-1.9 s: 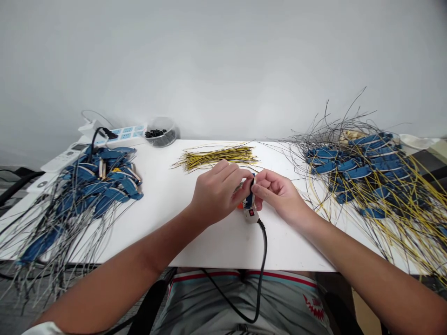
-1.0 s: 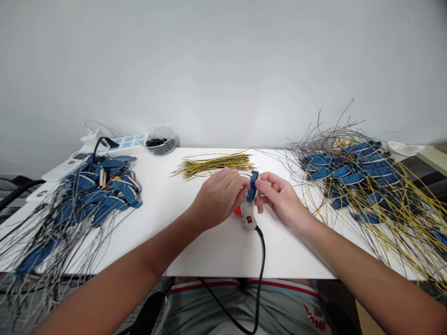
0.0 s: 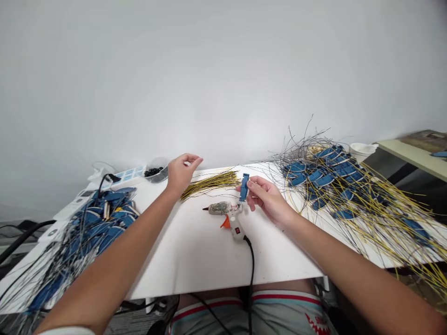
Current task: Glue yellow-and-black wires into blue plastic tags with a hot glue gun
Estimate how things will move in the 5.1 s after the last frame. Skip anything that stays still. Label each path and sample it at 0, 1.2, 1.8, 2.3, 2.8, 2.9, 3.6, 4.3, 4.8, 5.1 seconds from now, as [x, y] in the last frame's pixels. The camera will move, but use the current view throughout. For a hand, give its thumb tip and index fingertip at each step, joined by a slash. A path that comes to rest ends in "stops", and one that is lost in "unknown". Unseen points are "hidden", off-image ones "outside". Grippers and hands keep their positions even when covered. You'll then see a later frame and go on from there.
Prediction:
blue plastic tag with thin wires: [244, 188] [254, 182] [256, 180] [254, 203] [206, 184] [203, 183] [200, 182] [198, 183] [200, 186] [203, 189]
white hot glue gun with orange trigger: [230, 215] [230, 215] [230, 215] [230, 215] [230, 215] [230, 215] [223, 210] [231, 196] [230, 178] [252, 166]
left hand: [200, 161]/[199, 161] [191, 201]/[189, 203] [184, 159]/[181, 164] [238, 194]/[245, 188] [203, 181]/[204, 183] [199, 179]/[200, 182] [201, 190]/[203, 183] [200, 185]/[201, 187] [202, 186]/[203, 189] [203, 183]/[211, 189]
right hand: [248, 183]/[246, 187] [258, 175]/[254, 181] [260, 172]/[255, 177] [251, 189]/[243, 201] [250, 183]/[248, 189] [250, 184]/[252, 187] [229, 221]/[240, 212] [235, 208]/[244, 193] [245, 190]/[245, 185] [253, 184]/[269, 176]

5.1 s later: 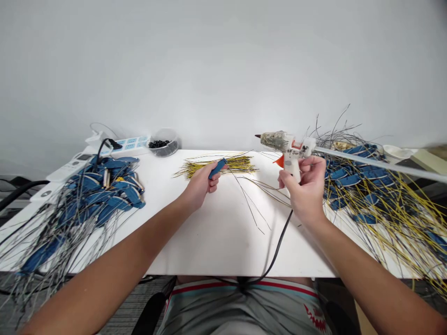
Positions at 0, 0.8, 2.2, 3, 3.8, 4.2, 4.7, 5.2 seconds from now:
blue plastic tag with thin wires: [217, 168] [225, 174] [229, 175] [229, 175] [220, 173] [220, 178] [223, 176] [230, 178]
white hot glue gun with orange trigger: [288, 149] [262, 182] [254, 187] [255, 188] [289, 162] [278, 173] [270, 172] [270, 172]
left hand: [219, 162]/[225, 169] [224, 167]/[233, 169] [228, 171]/[238, 173] [228, 171]/[237, 173] [219, 166]/[229, 172] [218, 171]/[229, 180] [220, 170]/[233, 179] [226, 171]/[240, 177]
right hand: [281, 170]/[299, 163] [257, 193]/[256, 198] [252, 196]/[251, 202] [252, 198]/[249, 198] [293, 158]/[281, 167] [285, 169]/[293, 180] [241, 179]/[243, 179] unknown

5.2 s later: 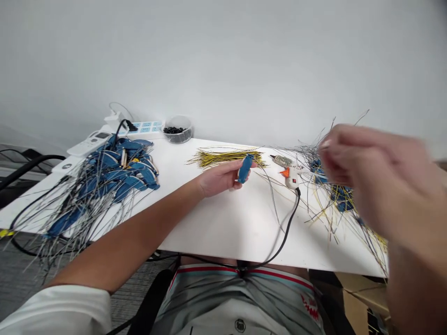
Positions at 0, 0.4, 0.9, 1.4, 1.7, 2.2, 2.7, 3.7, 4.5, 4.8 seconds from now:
blue plastic tag with thin wires: [244, 168] [249, 170] [252, 170] [253, 172] [253, 172] [254, 173] [254, 173] [259, 170] [267, 169] [267, 169]
left hand: [242, 161]/[254, 168] [246, 164]/[258, 168] [250, 166]/[260, 169] [251, 169]/[260, 169] [251, 170]/[260, 170] [254, 172]/[263, 171] [253, 172]/[263, 170] [252, 168]/[258, 169] [258, 184]/[258, 179] [257, 182]/[259, 179]

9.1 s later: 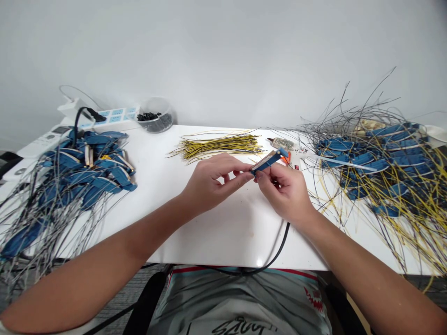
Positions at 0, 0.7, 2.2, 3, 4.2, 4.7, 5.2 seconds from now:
blue plastic tag with thin wires: [268, 160] [271, 161] [264, 156] [262, 159] [260, 153] [266, 149] [265, 149]
left hand: [252, 178]/[257, 173] [254, 182]/[256, 171] [249, 174]/[254, 173] [248, 173]/[252, 176] [251, 172]/[247, 171] [242, 162]/[241, 170] [219, 145]/[212, 149]
right hand: [259, 175]/[268, 188] [260, 175]/[260, 184] [259, 175]/[266, 187] [258, 175]/[264, 187] [260, 171]/[264, 182] stops

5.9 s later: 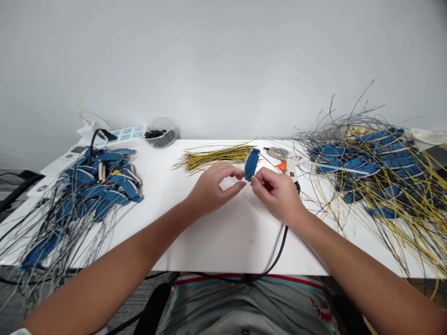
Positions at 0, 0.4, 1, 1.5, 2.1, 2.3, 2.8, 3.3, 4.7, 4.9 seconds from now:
left hand: [244, 183]/[246, 175] [241, 175]/[246, 176] [245, 180]/[245, 183] [244, 178]/[245, 181] [244, 176]/[246, 183] [244, 176]/[245, 184] [242, 176]/[246, 182] [245, 178]/[248, 183] [246, 183]/[245, 180] [246, 182]/[244, 180]
right hand: [253, 182]/[262, 191] [253, 182]/[260, 191] [256, 182]/[262, 191] [254, 183]/[263, 193] [252, 184]/[259, 192] [251, 186]/[258, 193] [253, 183]/[260, 191] [254, 181]/[260, 190] [252, 181]/[254, 190] [251, 181]/[253, 190]

